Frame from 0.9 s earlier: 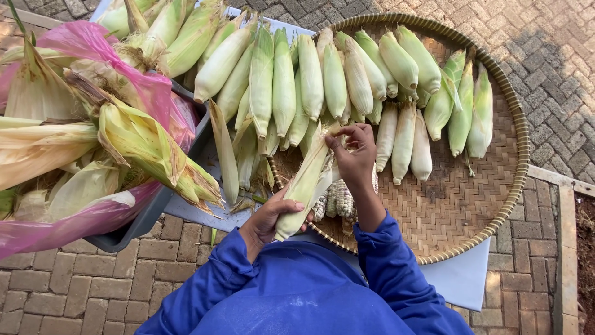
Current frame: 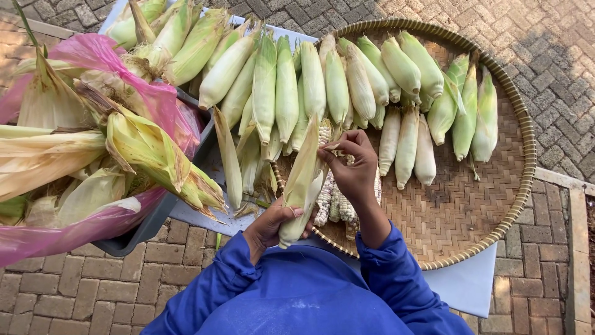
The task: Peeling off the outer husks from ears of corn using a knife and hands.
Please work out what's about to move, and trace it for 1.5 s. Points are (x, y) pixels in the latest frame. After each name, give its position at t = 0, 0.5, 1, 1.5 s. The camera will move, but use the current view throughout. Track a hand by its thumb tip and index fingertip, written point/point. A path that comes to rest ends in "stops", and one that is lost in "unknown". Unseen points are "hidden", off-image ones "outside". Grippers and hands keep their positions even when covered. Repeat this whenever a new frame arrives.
ear of corn with loosened pale husk: (302, 186) (309, 184) (323, 219) (291, 180)
left hand: (300, 215)/(312, 201) (308, 204)/(307, 175) (322, 230)/(318, 188) (292, 184)/(292, 176)
right hand: (322, 155)/(326, 148) (303, 222)/(345, 144) (374, 137)/(357, 124) (387, 154)/(376, 131)

